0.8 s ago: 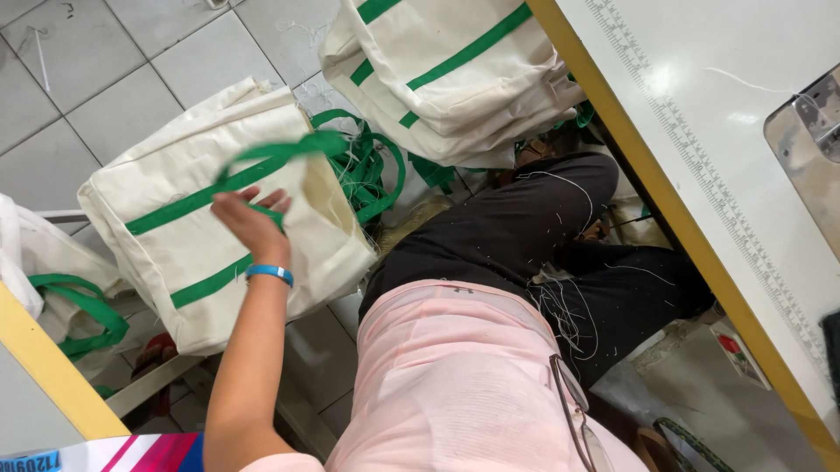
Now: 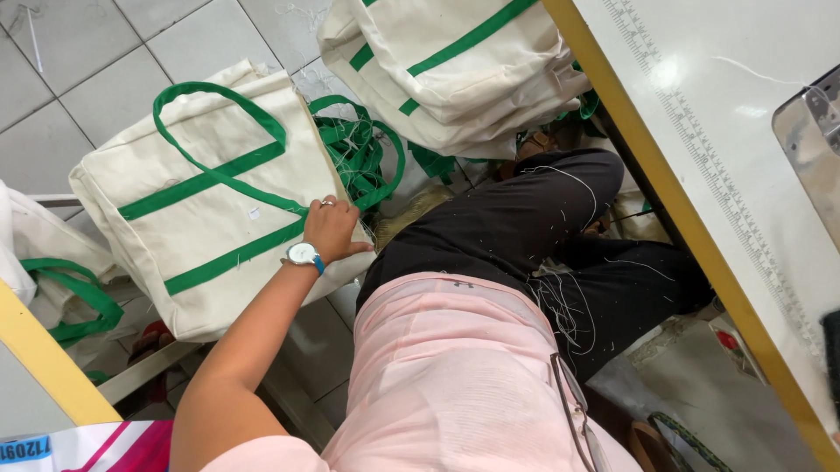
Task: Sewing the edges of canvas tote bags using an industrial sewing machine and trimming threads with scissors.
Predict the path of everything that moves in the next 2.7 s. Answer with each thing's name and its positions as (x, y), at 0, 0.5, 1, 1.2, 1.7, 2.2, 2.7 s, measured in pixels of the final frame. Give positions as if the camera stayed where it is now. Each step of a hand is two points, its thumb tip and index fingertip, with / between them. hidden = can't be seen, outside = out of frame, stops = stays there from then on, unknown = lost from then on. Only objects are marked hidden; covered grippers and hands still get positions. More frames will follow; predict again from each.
metal scissors with dark handles: hidden (470, 247) (380, 245) (376, 249) (399, 237) (404, 238) (657, 227)
cream canvas tote bag with green handles: (217, 210) (213, 216) (204, 221) (204, 219) (206, 217) (207, 215) (230, 209)
left hand: (371, 251)/(351, 218) (307, 220)/(305, 222) (295, 211)/(287, 219) (298, 210)/(290, 216) (293, 193)/(288, 203) (300, 189)/(293, 202) outside

